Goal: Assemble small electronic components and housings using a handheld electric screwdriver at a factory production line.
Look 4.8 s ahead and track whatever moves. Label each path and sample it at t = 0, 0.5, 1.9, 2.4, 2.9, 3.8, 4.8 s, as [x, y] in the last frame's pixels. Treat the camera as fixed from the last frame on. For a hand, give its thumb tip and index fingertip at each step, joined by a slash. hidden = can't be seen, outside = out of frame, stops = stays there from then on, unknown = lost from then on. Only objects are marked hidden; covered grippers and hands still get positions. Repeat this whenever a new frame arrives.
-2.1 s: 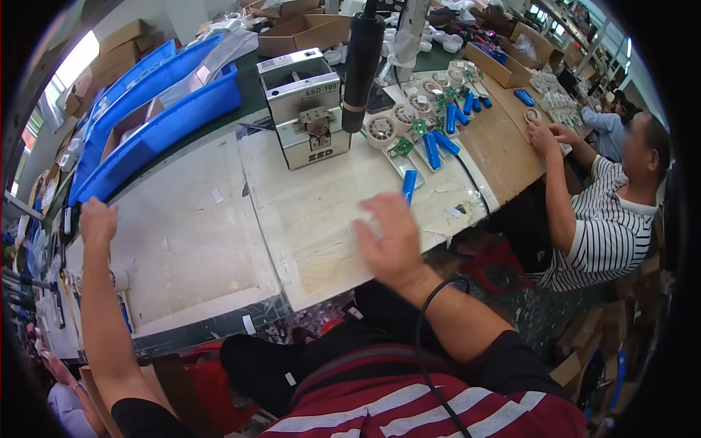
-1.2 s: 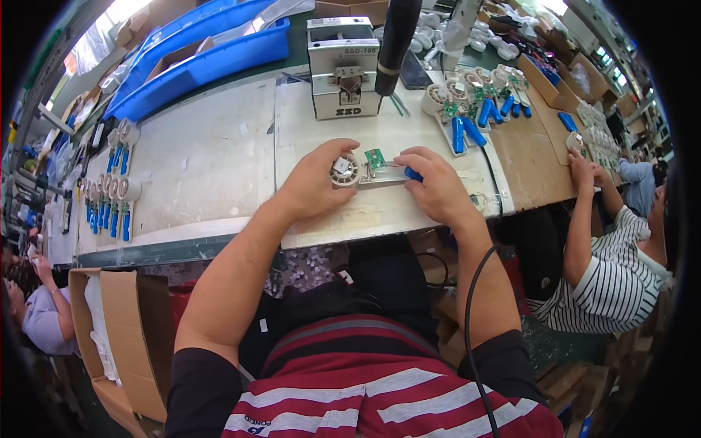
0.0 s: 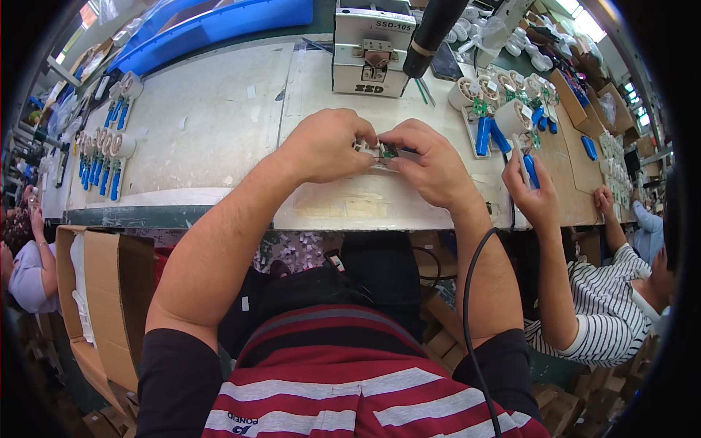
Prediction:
black electric screwdriver: [432, 31] [432, 31] [432, 31] [432, 31] [432, 31] outside outside
left hand: [364, 163]/[367, 143] [368, 157]/[360, 150] stops
right hand: [391, 164]/[381, 143] [388, 162]/[379, 145] [381, 171]/[384, 160] [379, 172]/[382, 159] [377, 171]/[382, 158] outside [367, 4]/outside

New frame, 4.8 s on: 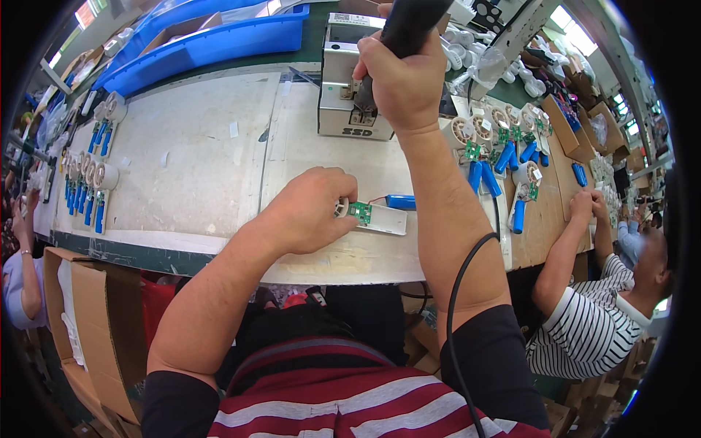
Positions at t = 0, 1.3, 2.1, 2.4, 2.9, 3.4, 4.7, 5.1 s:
white mini fan assembly with blue battery: [364, 214] [357, 212] [363, 213] [364, 213] [361, 215] [361, 215] [348, 210] [348, 212]
black electric screwdriver: [403, 36] [448, 127] [424, 33] [428, 37] [480, 66] [512, 102] [453, 161] [440, 164]
left hand: [350, 222]/[345, 204] [350, 219]/[346, 202] [349, 223]/[344, 205] [351, 223]/[347, 205] [354, 188]/[341, 148] [348, 181]/[345, 179] [334, 229]/[336, 175] [335, 230]/[338, 177]
right hand: [359, 40]/[376, 17] [376, 159]/[397, 103] [381, 37]/[398, 11] [387, 38]/[405, 12] [433, 60]/[449, 18] [464, 96]/[473, 26] [372, 184]/[397, 108] [368, 186]/[387, 118]

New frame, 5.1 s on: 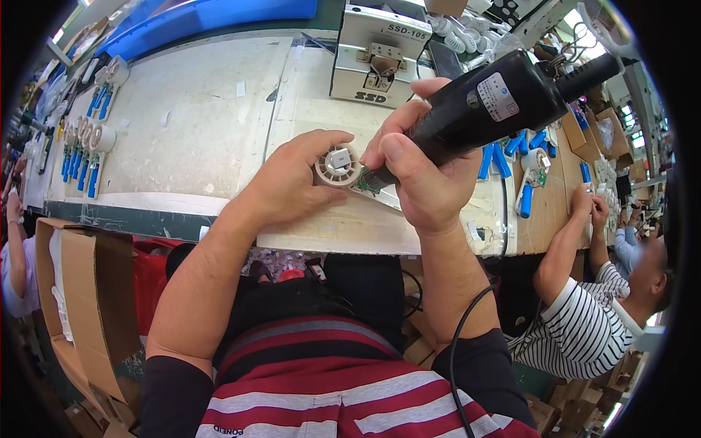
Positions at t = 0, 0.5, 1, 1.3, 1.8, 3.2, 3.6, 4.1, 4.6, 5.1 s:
white mini fan assembly with blue battery: [356, 177] [361, 181] [194, 116] [159, 94] [159, 86] stops
white mini fan assembly with blue battery: [484, 160] [484, 160] [484, 160] [484, 160] [484, 160] [335, 194] [332, 194] [328, 202] [333, 201] [328, 198]
black electric screwdriver: [471, 115] [487, 95] [516, 62] [457, 38] stops
left hand: [341, 196]/[348, 141] [336, 192]/[342, 138] [171, 104]/[192, 82] [150, 76]/[167, 64] [291, 155]/[291, 148] [315, 200]/[324, 160] [320, 199]/[326, 163] [318, 204]/[329, 171] [326, 193]/[328, 177] [322, 196]/[325, 174]
right hand: [387, 140]/[410, 76] [415, 121]/[444, 52] [443, 105]/[461, 85] [479, 132]/[499, 114] [473, 161]/[496, 156] [401, 192]/[394, 169] [344, 199]/[351, 173] [357, 204]/[351, 182] [357, 205]/[349, 179] [343, 201]/[341, 180]

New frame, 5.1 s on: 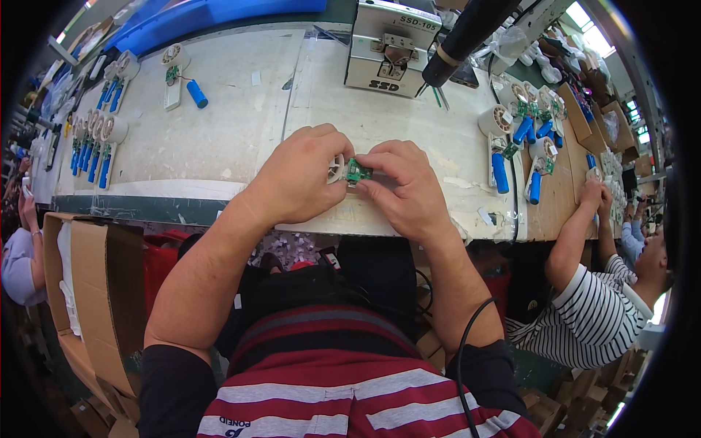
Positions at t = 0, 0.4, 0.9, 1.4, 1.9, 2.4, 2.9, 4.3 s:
black electric screwdriver: [464, 35] [464, 35] [464, 35] [479, 26] outside outside outside outside
right hand: [362, 185]/[360, 164] [359, 184]/[360, 164] [363, 186]/[367, 168] [446, 47]/[476, 36] outside outside outside outside

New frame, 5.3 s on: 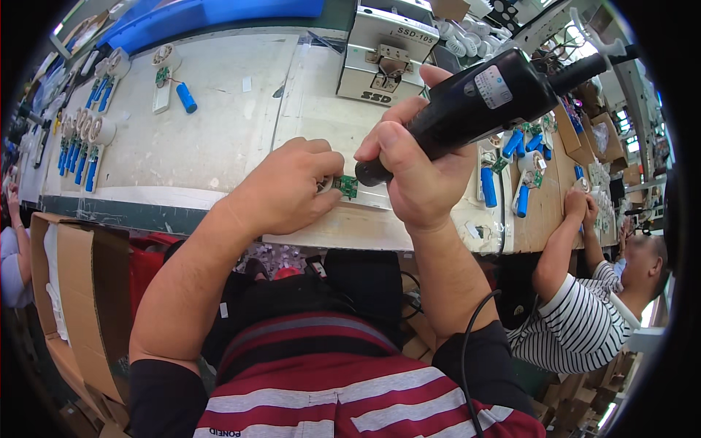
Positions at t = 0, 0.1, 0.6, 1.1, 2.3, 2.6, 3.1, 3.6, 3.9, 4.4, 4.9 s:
black electric screwdriver: [466, 112] [465, 113] [459, 108] [498, 63] [464, 21] [445, 12] [475, 22] [460, 19] [463, 13] [457, 15] [466, 16]
right hand: [386, 128]/[419, 66] [383, 129]/[417, 66] [374, 128]/[405, 70] [442, 47]/[473, 17] [425, 8]/outside [407, 3]/outside [430, 10]/outside [413, 10]/outside [416, 6]/outside [413, 8]/outside [425, 6]/outside

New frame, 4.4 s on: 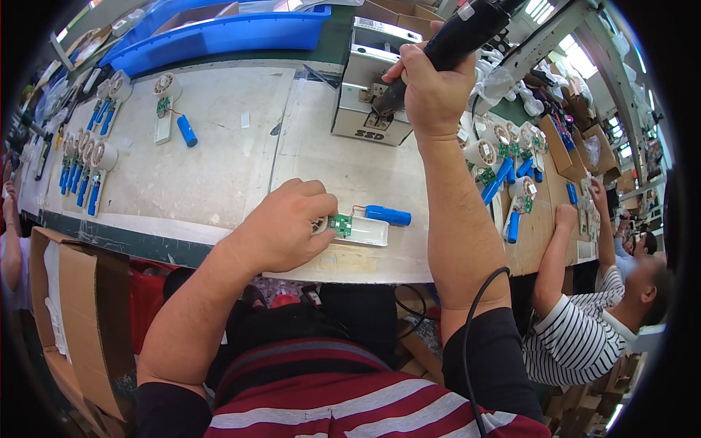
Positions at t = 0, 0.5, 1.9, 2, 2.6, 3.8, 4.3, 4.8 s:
white mini fan assembly with blue battery: [346, 227] [346, 228] [338, 225] [337, 226] [335, 227] [166, 121] [167, 108] [167, 108]
white mini fan assembly with blue battery: [485, 171] [485, 171] [485, 171] [485, 171] [485, 171] [485, 171] [466, 182] [389, 259]
black electric screwdriver: [449, 46] [458, 48] [445, 177] [440, 178] [418, 197] [479, 110] [459, 101] [459, 101]
left hand: [328, 234]/[328, 220] [328, 235]/[328, 220] [326, 235]/[330, 214] [325, 236]/[329, 214] [329, 234]/[336, 211] [171, 101]/[194, 85] [239, 166]/[269, 157] [352, 249]/[374, 214]
right hand: [405, 48]/[429, 26] [417, 45]/[439, 25] [379, 181]/[411, 115] [374, 185]/[406, 118] [345, 204]/[376, 148] [411, 158]/[435, 134] [440, 206]/[461, 196] [389, 259]/[401, 231]

